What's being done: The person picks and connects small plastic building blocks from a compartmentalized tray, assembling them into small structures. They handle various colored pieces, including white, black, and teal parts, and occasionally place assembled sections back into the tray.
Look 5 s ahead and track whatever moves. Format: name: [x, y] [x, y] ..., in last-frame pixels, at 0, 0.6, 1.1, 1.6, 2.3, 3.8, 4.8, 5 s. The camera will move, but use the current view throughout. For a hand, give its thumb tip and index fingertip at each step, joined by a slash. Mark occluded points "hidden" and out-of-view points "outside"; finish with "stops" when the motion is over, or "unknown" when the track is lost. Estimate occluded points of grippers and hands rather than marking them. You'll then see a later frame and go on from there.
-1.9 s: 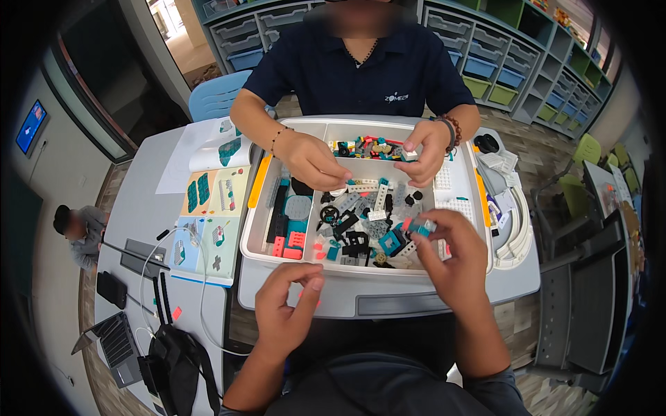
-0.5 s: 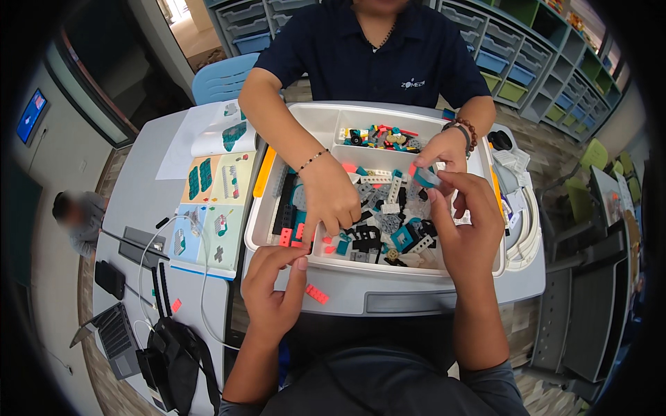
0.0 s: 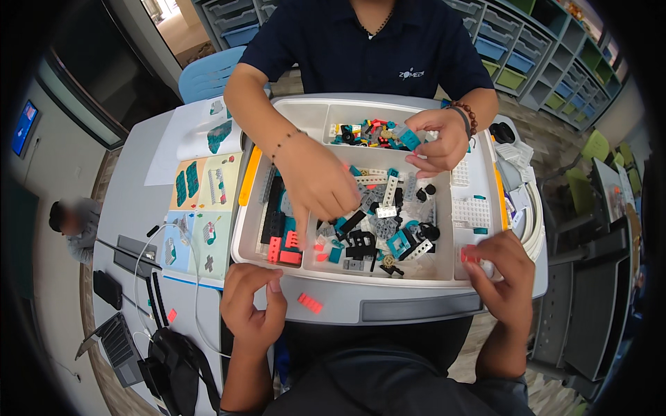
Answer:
long white brick with holes: [390, 191] [390, 191] [390, 191] [390, 191] hidden [394, 270] [313, 259] [321, 259]
left hand: [273, 281]/[276, 272] [367, 258]/[376, 237] [395, 247]/[396, 231] [417, 255]/[407, 247] [380, 193]/[377, 189] [379, 293]/[389, 257] [302, 269]/[306, 247] [316, 275]/[316, 246]
right hand: [472, 264]/[475, 250] [509, 282]/[510, 280] [503, 284]/[501, 282] [504, 287]/[503, 285] [421, 242]/[420, 241] [410, 276]/[410, 252] [380, 191]/[374, 184] [377, 195]/[368, 185]

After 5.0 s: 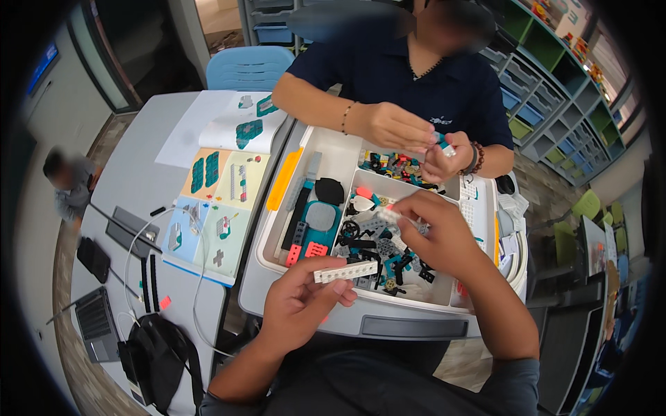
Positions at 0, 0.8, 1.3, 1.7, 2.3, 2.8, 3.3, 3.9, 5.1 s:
long white brick with holes: [346, 271] [401, 301] [399, 303] [393, 305] [394, 313] [382, 314] [329, 268] [309, 262] [371, 268]
long white brick with holes: [393, 216] [395, 295] [388, 302] [381, 303] [381, 311] [372, 314] [322, 270] [304, 263] [367, 270]
left hand: [340, 286]/[342, 260] [380, 315]/[383, 288] [380, 316]/[387, 288] [374, 317]/[382, 293] [374, 320]/[384, 299] [367, 328]/[369, 309] [322, 279]/[311, 245] [302, 266]/[294, 230] [357, 284]/[357, 239]
right hand: [401, 223]/[395, 213] [410, 308]/[406, 282] [408, 313]/[409, 286] [407, 314]/[402, 290] [407, 321]/[407, 300] [405, 326]/[404, 300] [401, 252]/[405, 239] [437, 240]/[432, 221] [403, 272]/[395, 257]

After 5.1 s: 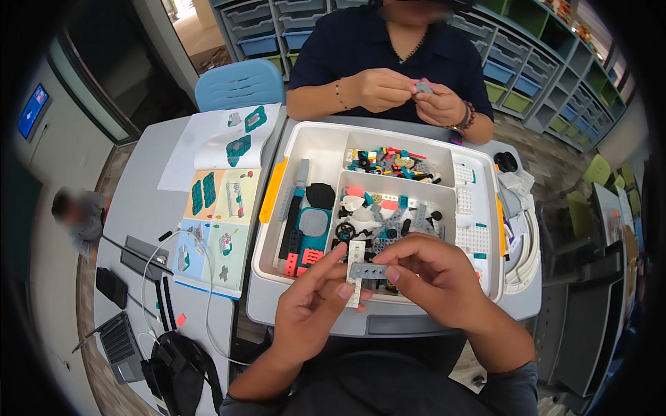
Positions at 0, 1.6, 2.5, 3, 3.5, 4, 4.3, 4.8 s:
long white brick with holes: [355, 274] [365, 285] [281, 268] [271, 273] [288, 268] [341, 286] [354, 296] [358, 293]
long white brick with holes: [358, 274] [368, 285] [283, 266] [273, 271] [290, 267] [344, 286] [356, 296] [361, 293]
gray studded plate: [368, 271] [375, 297] [298, 279] [290, 277] [307, 276] [358, 297] [366, 306] [370, 305]
gray studded plate: hidden hidden hidden hidden hidden [385, 249] [361, 296] [380, 303]
left hand: [347, 289]/[343, 245] [365, 309]/[358, 277] [287, 281]/[261, 241] [278, 283]/[245, 244] [295, 278]/[264, 239] [341, 302]/[334, 259] [352, 314]/[349, 269] [358, 315]/[351, 269]
right hand: [390, 274]/[381, 259] [393, 299]/[395, 288] [417, 232]/[414, 222] [437, 224]/[433, 219] [432, 218]/[427, 216] [406, 257]/[407, 249] [381, 302]/[378, 290] [393, 307]/[388, 293]

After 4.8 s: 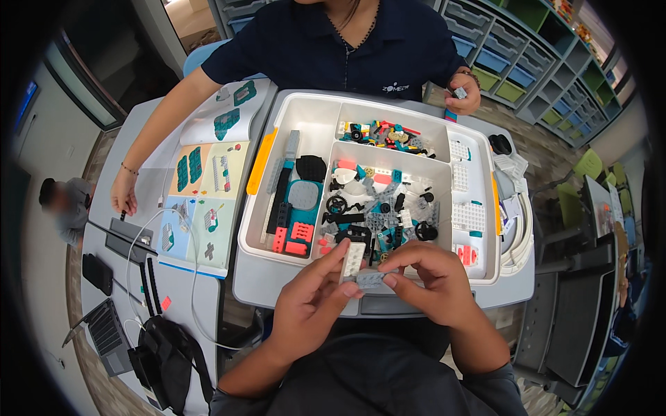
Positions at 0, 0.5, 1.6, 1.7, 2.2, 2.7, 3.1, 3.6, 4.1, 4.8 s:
long white brick with holes: [352, 267] [354, 273] [354, 271] [356, 271] [354, 275] [358, 279] [354, 281] [338, 284] [320, 278] [347, 284]
long white brick with holes: [355, 267] [357, 273] [357, 271] [359, 271] [357, 275] [361, 279] [357, 282] [341, 284] [324, 278] [350, 283]
gray studded plate: [364, 281] [366, 285] [366, 284] [366, 285] [364, 287] [366, 290] [368, 288] [352, 298] [335, 291] [363, 297]
gray studded plate: [375, 278] [378, 284] [379, 280] [378, 280] [375, 281] [375, 287] [384, 285] [368, 299] [353, 290] [380, 294]
left hand: [352, 291]/[344, 241] [358, 299]/[351, 244] [361, 303]/[346, 243] [361, 304]/[347, 244] [357, 307]/[351, 253] [364, 309]/[360, 258] [362, 303]/[359, 259] [347, 303]/[337, 265] [329, 301]/[319, 265] [358, 312]/[344, 266]
right hand: [389, 283]/[384, 267] [390, 287]/[388, 272] [393, 282]/[393, 266] [393, 283]/[392, 268] [397, 291]/[392, 282] [394, 294]/[386, 281] [386, 298]/[384, 276] [400, 291]/[404, 269] [428, 217]/[427, 209] [398, 298]/[398, 276]

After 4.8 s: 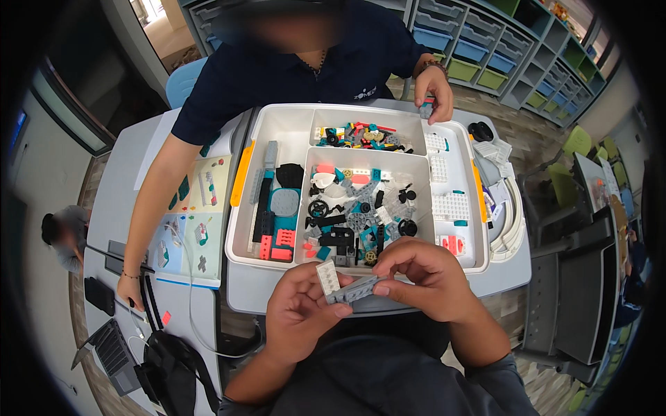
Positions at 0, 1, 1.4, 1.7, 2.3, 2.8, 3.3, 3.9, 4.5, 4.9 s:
long white brick with holes: [330, 283] [335, 286] [290, 285] [288, 287] [285, 271] [255, 282] [334, 273] [326, 270] [316, 312] [298, 294]
long white brick with holes: [333, 282] [339, 285] [292, 284] [290, 285] [288, 269] [255, 279] [336, 271] [326, 267] [314, 308] [297, 291]
gray studded plate: [347, 294] [349, 297] [313, 290] [309, 293] [306, 281] [278, 305] hidden hidden hidden hidden
gray studded plate: [363, 290] [371, 296] [333, 279] [330, 280] [327, 283] [287, 320] [314, 313] [344, 303] [343, 336] [325, 321]
clear plastic block: hidden hidden hidden hidden hidden hidden [381, 240] [383, 255] [359, 297] [338, 279]
left hand: [343, 310]/[325, 266] [348, 313]/[335, 273] [319, 302]/[295, 275] [314, 302]/[291, 276] [306, 287]/[291, 254] [258, 297]/[270, 282] [372, 250]/[377, 224] [371, 269]/[374, 249] [359, 304]/[345, 288] [335, 280]/[327, 266]
right hand: [381, 293]/[377, 271] [388, 302]/[382, 279] [445, 223]/[446, 207] [409, 213]/[402, 202] [404, 188]/[404, 186] [398, 193]/[390, 185] [389, 255]/[380, 237] [390, 272]/[398, 258] [379, 313]/[384, 292] [412, 218]/[408, 209]

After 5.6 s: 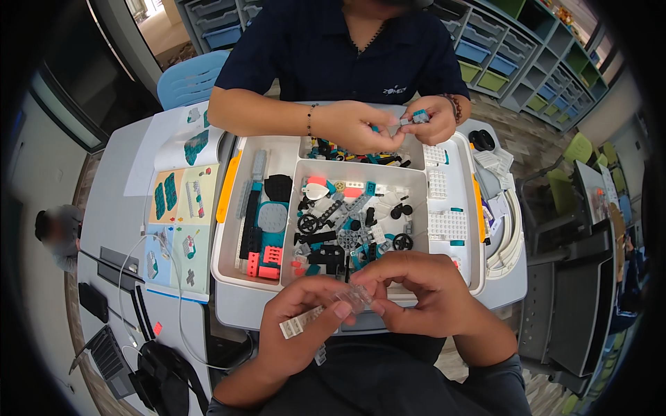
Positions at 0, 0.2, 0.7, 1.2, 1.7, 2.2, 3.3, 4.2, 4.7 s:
long white brick with holes: [300, 322] [300, 324] [304, 325] [303, 334] [287, 322] [283, 330] [303, 324] [315, 345] [320, 338]
long white brick with holes: [299, 319] [300, 321] [304, 322] [302, 331] [287, 319] [282, 327] [302, 321] [311, 343] [319, 335]
gray studded plate: [319, 355] [319, 360] [321, 360] [315, 365] [306, 353] [301, 360] [323, 354] [331, 366] [336, 372]
clear plastic block: [353, 300] [358, 306] [364, 314] [359, 327] [334, 304] [333, 312] [357, 304] [359, 319] [368, 317]
left hand: [342, 309]/[343, 287] [344, 315]/[348, 292] [351, 318]/[356, 297] [346, 330]/[350, 313] [328, 306]/[322, 290] [324, 318]/[322, 299] [345, 310]/[345, 287] [352, 330]/[353, 311] [360, 328]/[353, 306]
right hand: [376, 310]/[356, 274] [380, 318]/[361, 279] [383, 326]/[363, 289] [378, 342]/[359, 312] [408, 199]/[405, 195] [406, 204]/[408, 199] [374, 305]/[369, 287] [376, 330]/[378, 318] [362, 338]/[366, 304]

